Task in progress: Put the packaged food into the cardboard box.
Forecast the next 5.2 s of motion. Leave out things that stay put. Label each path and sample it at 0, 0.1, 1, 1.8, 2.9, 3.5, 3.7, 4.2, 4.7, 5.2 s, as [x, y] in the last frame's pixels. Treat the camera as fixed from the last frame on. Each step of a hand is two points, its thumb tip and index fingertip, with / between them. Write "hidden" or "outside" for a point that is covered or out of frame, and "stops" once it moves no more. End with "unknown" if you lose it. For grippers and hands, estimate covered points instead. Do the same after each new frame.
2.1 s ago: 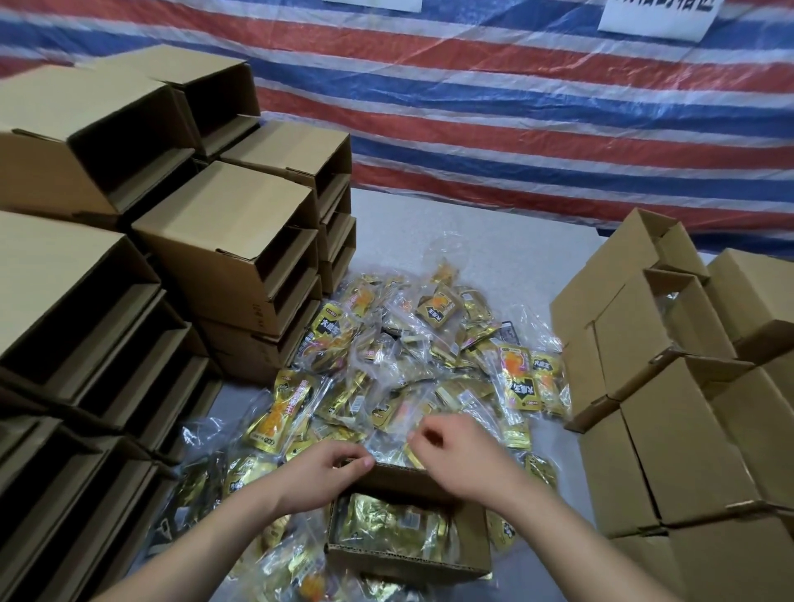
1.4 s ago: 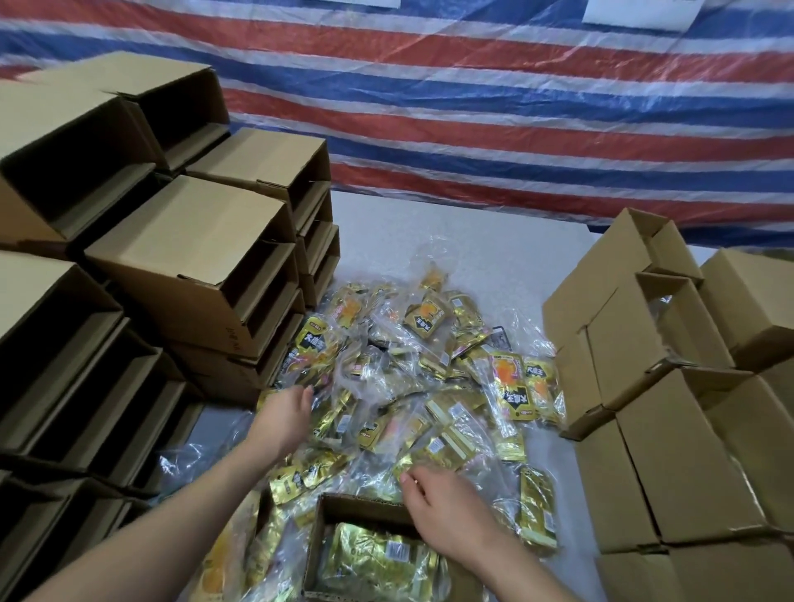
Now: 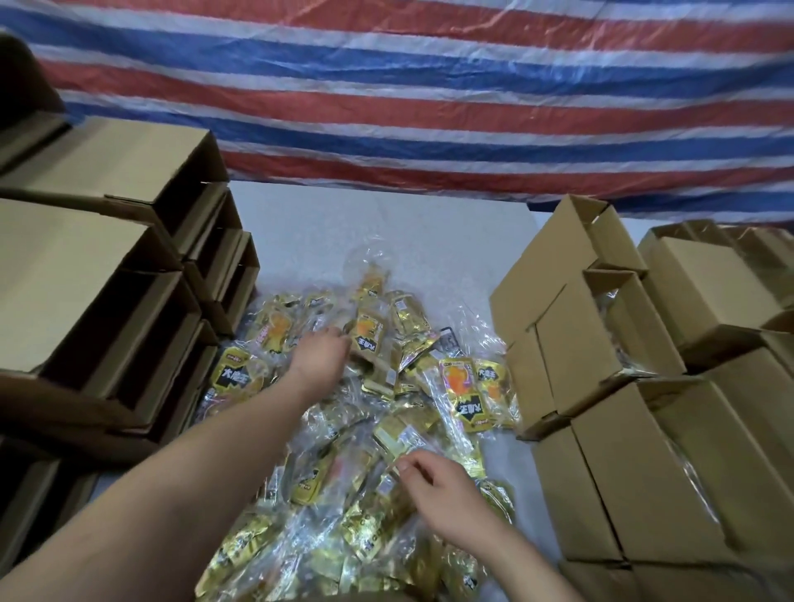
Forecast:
open brown cardboard box: outside outside outside outside outside outside outside outside outside [539, 365]
clear bag of gold snack packets: [368, 335] [368, 339] [390, 496] outside outside outside outside outside outside [552, 379]
left hand: [332, 354]/[342, 353] [337, 331]/[348, 332] [412, 332]/[396, 343] outside [266, 592]/outside [263, 601]/outside outside outside [244, 555]/[289, 542] [555, 386]/[483, 332]
right hand: [397, 460]/[387, 478] [402, 456]/[394, 468] [386, 448]/[366, 394] outside/[360, 564] outside outside outside outside/[299, 595] [355, 581]/[366, 600] [589, 325]/[584, 332]

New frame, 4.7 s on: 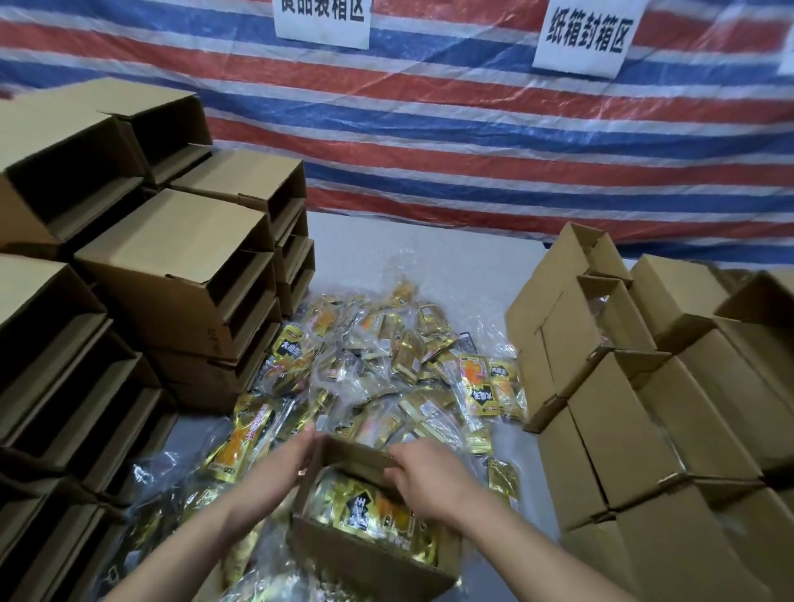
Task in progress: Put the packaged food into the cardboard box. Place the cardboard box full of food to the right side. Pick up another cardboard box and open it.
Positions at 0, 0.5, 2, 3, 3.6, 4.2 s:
open brown cardboard box: [376, 521] [525, 304] [634, 217] [637, 214] [626, 215] [626, 215]
clear bag of gold snack packets: [372, 511] [527, 300] hidden hidden hidden hidden
left hand: [316, 420]/[339, 437] [530, 308]/[486, 285] [637, 182]/[636, 204] [636, 164]/[600, 189] [488, 135]/[476, 175] [277, 155]/[271, 217]
right hand: [386, 467]/[394, 476] [559, 282]/[558, 290] [667, 196]/[654, 195] [692, 174]/[691, 184] [527, 107]/[515, 128] [330, 147]/[316, 161]

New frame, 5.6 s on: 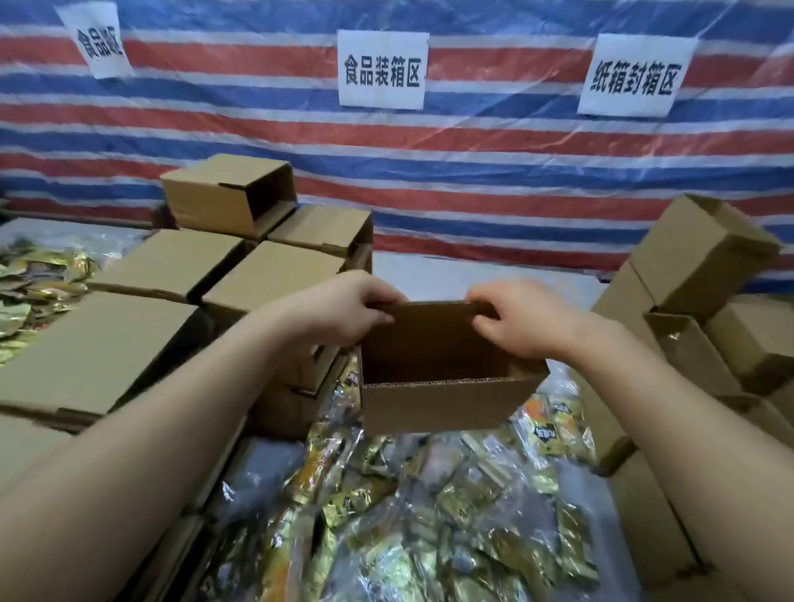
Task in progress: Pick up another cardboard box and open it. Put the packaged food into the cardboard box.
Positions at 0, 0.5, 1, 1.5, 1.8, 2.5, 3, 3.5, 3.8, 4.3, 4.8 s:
open brown cardboard box: [447, 366] [432, 565] [429, 571] [445, 571] [445, 571] [445, 571] [445, 571] [445, 571] [445, 571] [433, 588] [447, 579]
clear bag of gold and orange snack packets: [537, 422] [537, 422] [537, 422] [537, 422] [537, 422] [520, 418] [490, 411] [489, 376] [509, 388] [443, 532] [419, 586]
left hand: [390, 313]/[412, 306] [407, 496]/[409, 500] [421, 505]/[415, 483] [493, 489]/[477, 475] [514, 435]/[512, 423] [514, 403]/[490, 399] [523, 372]/[522, 390] [497, 324]/[505, 343] [494, 377]/[479, 359] [402, 504]/[406, 511] [404, 503]/[403, 532]
right hand: [469, 316]/[468, 315] [462, 512]/[466, 524] [466, 482]/[463, 489] [522, 441]/[515, 455] [539, 422]/[554, 419] [506, 424]/[535, 427] [498, 388]/[504, 378] [484, 391]/[492, 340] [489, 409]/[487, 364] [450, 553]/[414, 508] [435, 589]/[404, 552]

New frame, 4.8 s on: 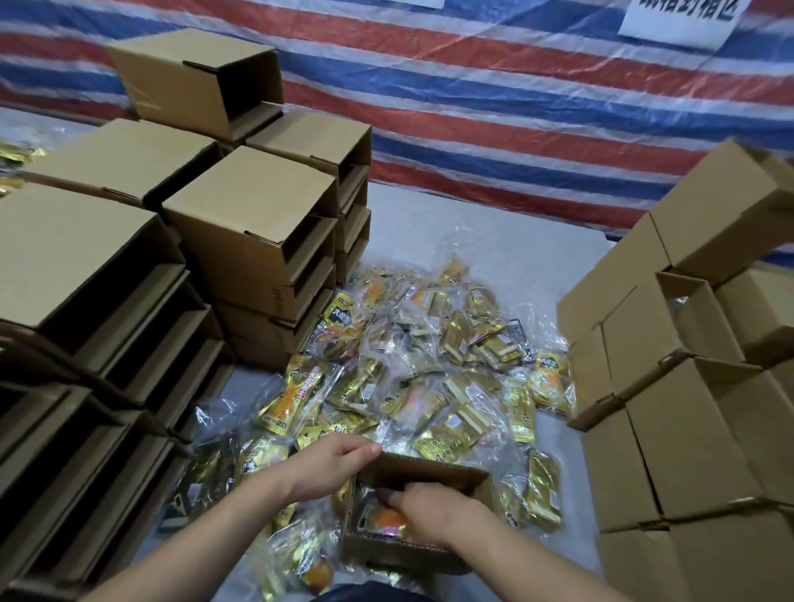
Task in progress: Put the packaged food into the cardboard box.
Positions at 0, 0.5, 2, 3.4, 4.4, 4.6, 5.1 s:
open brown cardboard box: [416, 515] [419, 521] hidden hidden [433, 530] [433, 530] [428, 534]
clear bag of gold and orange snack packets: [387, 518] [382, 519] hidden hidden [412, 538] [412, 538] hidden
clear bag of gold and yellow snack packets: [550, 380] [550, 380] [551, 375] [561, 313] [519, 310] [539, 325] [410, 489]
left hand: [380, 444]/[375, 471] [385, 451]/[384, 472] [564, 378]/[535, 383] [549, 294]/[535, 299] [496, 329]/[490, 319] [433, 418]/[428, 404] [390, 447]/[400, 464]
right hand: [402, 525]/[375, 488] [391, 527]/[403, 535] [571, 405]/[558, 407] [622, 292]/[554, 297] [516, 281]/[494, 290] [525, 319]/[503, 314] [409, 505]/[396, 463]

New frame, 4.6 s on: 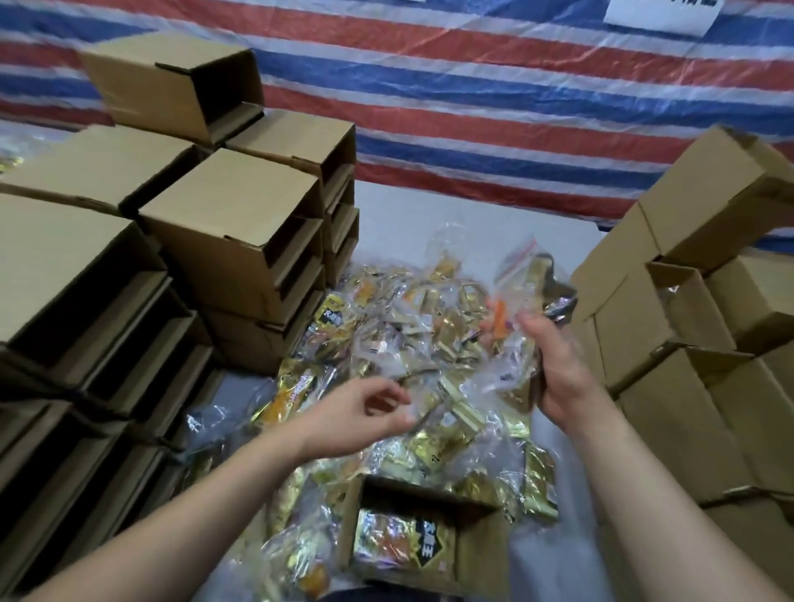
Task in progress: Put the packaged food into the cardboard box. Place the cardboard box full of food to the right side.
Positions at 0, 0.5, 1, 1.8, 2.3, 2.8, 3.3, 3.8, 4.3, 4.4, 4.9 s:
open brown cardboard box: [422, 540] [420, 536] [415, 519] [418, 524] [417, 525] [543, 371] [790, 259] outside [785, 264] [782, 263] [788, 259]
clear bag of gold and yellow snack packets: [527, 320] [401, 490] [387, 522] [384, 517] [404, 520] [527, 371] [661, 306] [778, 250] [764, 257] [763, 257] [768, 250]
left hand: [421, 419]/[417, 404] [381, 448]/[392, 465] [378, 453]/[387, 464] [378, 456]/[384, 469] [379, 452]/[385, 461] [482, 324]/[438, 371] [782, 208]/[707, 250] [776, 209]/[734, 248] [760, 220]/[724, 256] [759, 220]/[721, 259] [744, 190]/[689, 239]
right hand: [511, 315]/[490, 311] [400, 508]/[387, 465] [393, 545]/[376, 496] [394, 515]/[401, 540] [419, 481]/[425, 488] [561, 345]/[575, 364] outside outside outside outside outside

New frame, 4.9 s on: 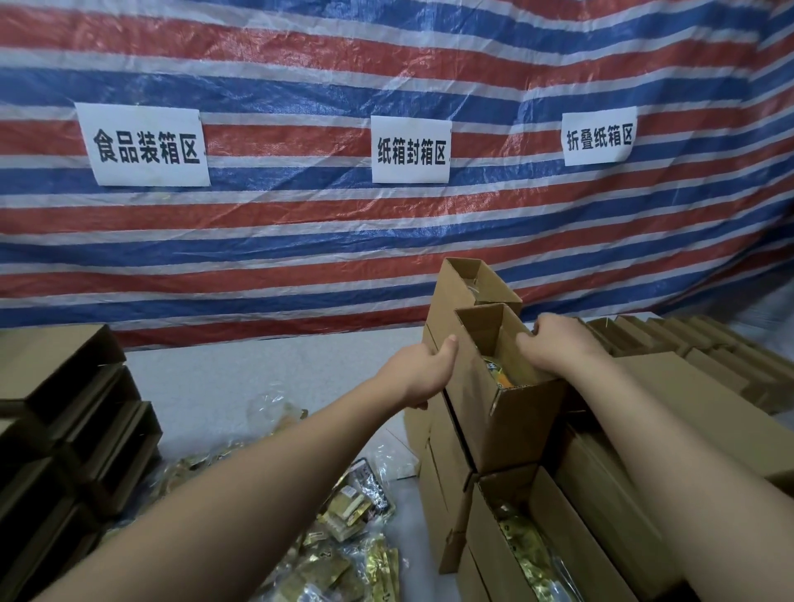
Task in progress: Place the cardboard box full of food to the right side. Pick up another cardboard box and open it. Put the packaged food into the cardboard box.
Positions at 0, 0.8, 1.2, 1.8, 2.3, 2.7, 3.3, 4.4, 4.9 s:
open brown cardboard box: [502, 387] [428, 431] stops
open brown cardboard box: outside outside outside outside outside [1, 261] outside outside outside
left hand: [454, 331]/[439, 377] [116, 459]/[115, 520] outside outside outside outside outside/[139, 598] outside outside
right hand: [519, 332]/[533, 332] [172, 439]/[180, 458] outside/[1, 486] outside outside outside outside outside outside

